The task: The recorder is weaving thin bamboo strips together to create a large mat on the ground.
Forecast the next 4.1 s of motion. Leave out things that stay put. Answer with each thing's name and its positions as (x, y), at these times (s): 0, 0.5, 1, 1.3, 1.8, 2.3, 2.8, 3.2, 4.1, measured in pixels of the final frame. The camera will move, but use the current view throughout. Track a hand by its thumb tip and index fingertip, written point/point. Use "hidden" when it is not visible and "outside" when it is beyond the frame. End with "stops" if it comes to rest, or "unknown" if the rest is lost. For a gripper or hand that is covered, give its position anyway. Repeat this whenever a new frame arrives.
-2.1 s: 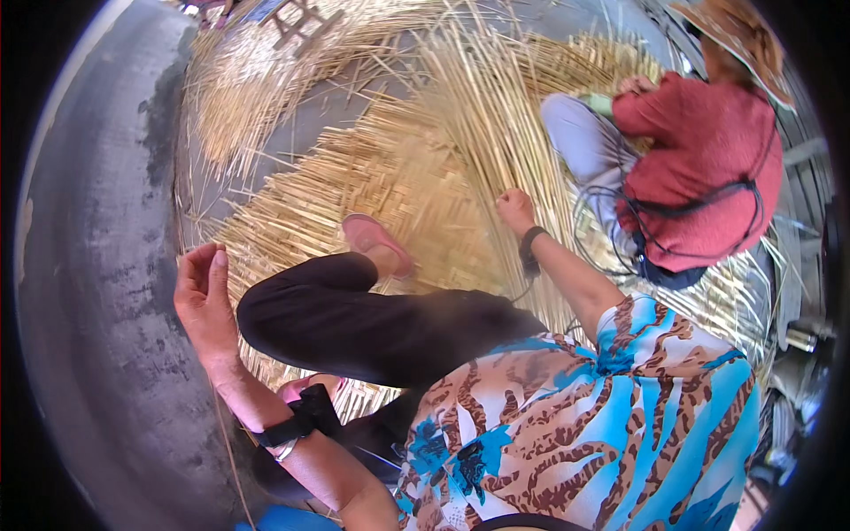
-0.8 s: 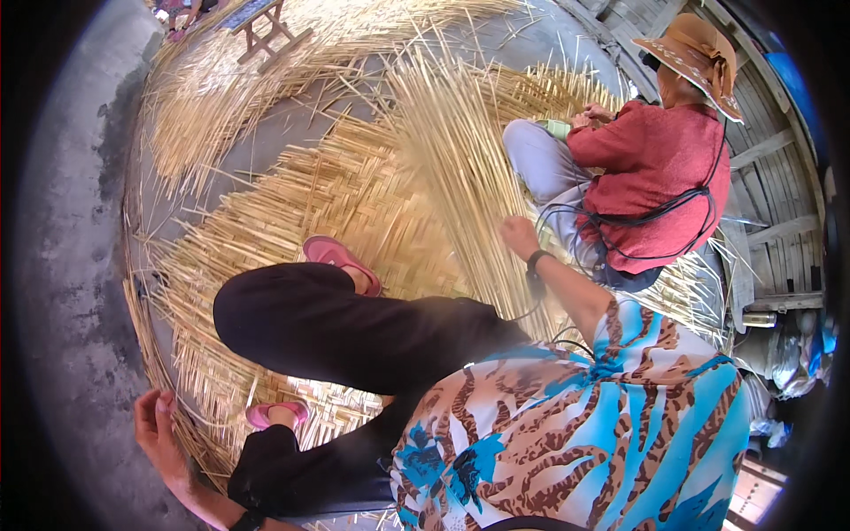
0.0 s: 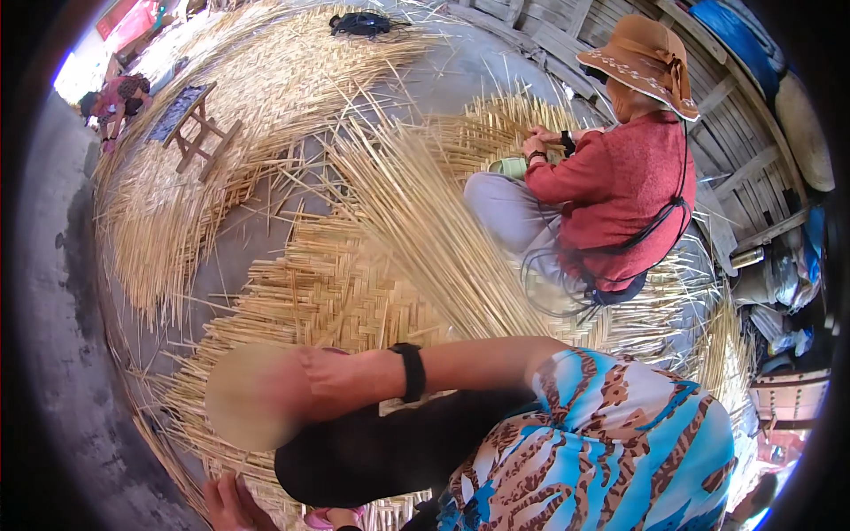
long thin bamboo strip: (388, 289) (321, 301) (291, 293) (273, 287) (295, 295) (297, 294) (264, 313) (232, 300) (243, 355)
left hand: (239, 482)/(225, 472) (227, 469)/(212, 458) (242, 433)/(242, 429) (252, 428)/(250, 421) (238, 404)/(238, 403) (245, 411)/(246, 413) (231, 418)/(235, 419) (237, 416)/(244, 420) (245, 447)/(251, 463)
right hand: (288, 410)/(287, 402) (287, 367)/(294, 357) (251, 392)/(245, 383) (266, 363)/(263, 359) (271, 339)/(277, 349) (269, 344)/(277, 353) (244, 340)/(256, 355) (234, 386)/(228, 384) (247, 402)/(241, 386)

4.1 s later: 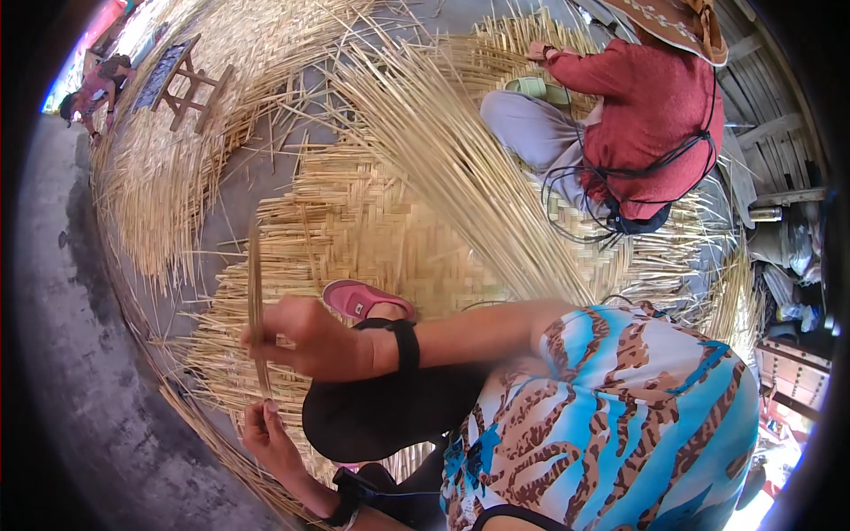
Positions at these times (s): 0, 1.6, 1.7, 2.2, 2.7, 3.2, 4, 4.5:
long thin bamboo strip: (255, 303) hidden hidden (305, 332) (317, 315) (303, 312) (302, 329) (317, 290)
left hand: (265, 401)/(272, 417) (314, 370)/(316, 369) (314, 371)/(316, 370) (317, 354)/(318, 354) (319, 347)/(309, 350) (317, 326)/(319, 328) (314, 330)/(318, 330) (327, 322)/(316, 321)
right hand: (259, 354)/(252, 337) (295, 343)/(294, 334) (292, 350)/(294, 339) (291, 331)/(292, 331) (306, 277)/(298, 279) (292, 300)/(286, 307) (294, 333)/(303, 325) (312, 261)/(303, 259)

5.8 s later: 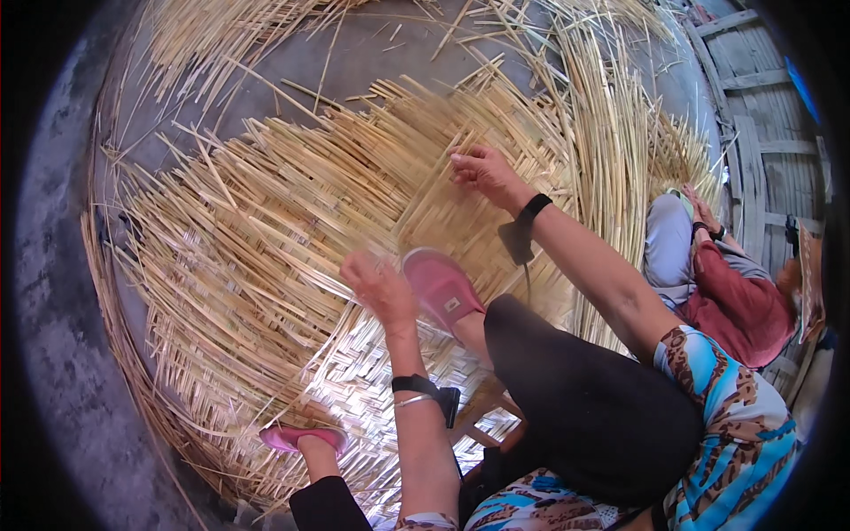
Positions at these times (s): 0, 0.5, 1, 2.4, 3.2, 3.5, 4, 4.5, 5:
long thin bamboo strip: (425, 199) (418, 204) (418, 197) (442, 210) (433, 216) (429, 220) hidden hidden hidden
left hand: (381, 264)/(363, 251) (311, 344)/(308, 346) (328, 342)/(324, 346) (422, 232)/(419, 229) (404, 230)/(400, 240) (393, 224)/(402, 236) (417, 223)/(413, 216) (430, 240)/(403, 216) (446, 245)/(413, 220)
right hand: (455, 155)/(452, 156) (449, 148)/(447, 156) (445, 145)/(449, 155) (450, 189)/(443, 184) (411, 187)/(415, 179) (426, 199)/(413, 189) (425, 188)/(412, 183) (436, 152)/(429, 147) (449, 156)/(440, 141)

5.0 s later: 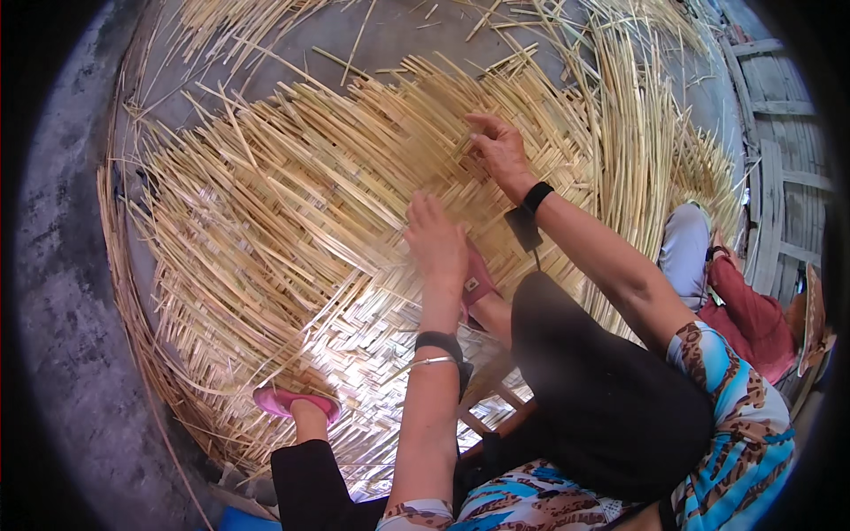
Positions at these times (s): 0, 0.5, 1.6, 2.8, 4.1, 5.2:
thin bamboo strip: hidden hidden (585, 236) (516, 123) (487, 160) hidden
left hand: (462, 225)/(432, 197) (459, 225)/(432, 199) outside/(347, 506) (469, 181)/(461, 171) (472, 174)/(469, 175) (457, 181)/(437, 156)
right hand: (474, 138)/(466, 122) (484, 145)/(480, 130) (588, 227)/(585, 223) (542, 112)/(535, 105) (483, 113)/(483, 107) (481, 142)/(476, 102)

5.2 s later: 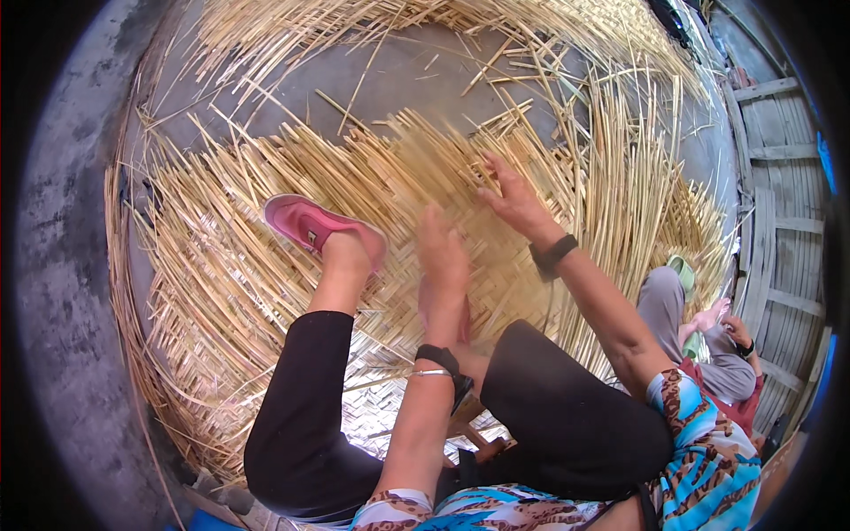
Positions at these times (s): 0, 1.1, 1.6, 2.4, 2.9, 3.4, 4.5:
left hand: (453, 231)/(436, 207) outside unknown
right hand: (477, 196)/(475, 159) (599, 227)/(582, 198) unknown

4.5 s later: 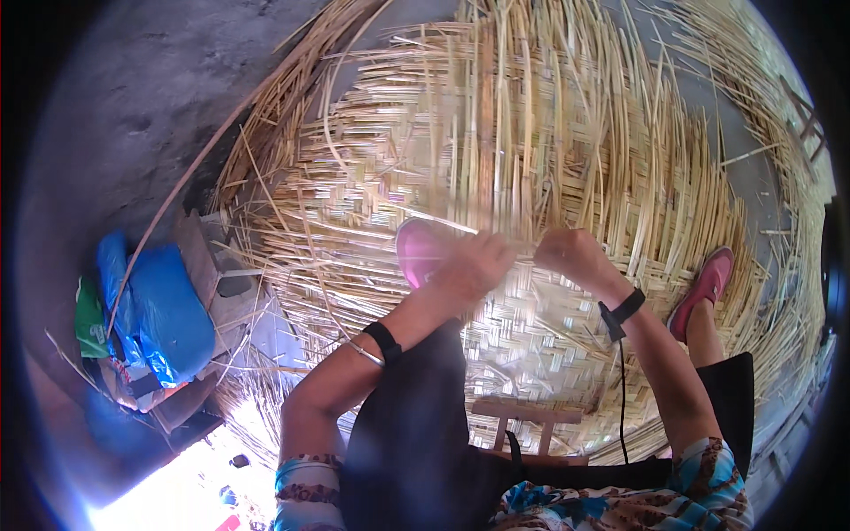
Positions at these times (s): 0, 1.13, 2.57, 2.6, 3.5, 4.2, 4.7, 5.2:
pale flat bamboo strip: hidden hidden hidden hidden hidden (569, 171) (614, 158) (617, 168)
left hand: (498, 264)/(501, 259) (480, 256)/(472, 248) (439, 214)/(425, 205) (444, 216)/(430, 207) (480, 235)/(473, 227) (506, 273)/(510, 262) (500, 269)/(491, 270) (496, 263)/(491, 263)
right hand: (539, 263)/(542, 260) (538, 249)/(542, 250) (486, 226)/(489, 229) (488, 228)/(491, 231) (495, 261)/(497, 249) (505, 252)/(512, 258) (529, 227)/(527, 223) (551, 205)/(543, 205)

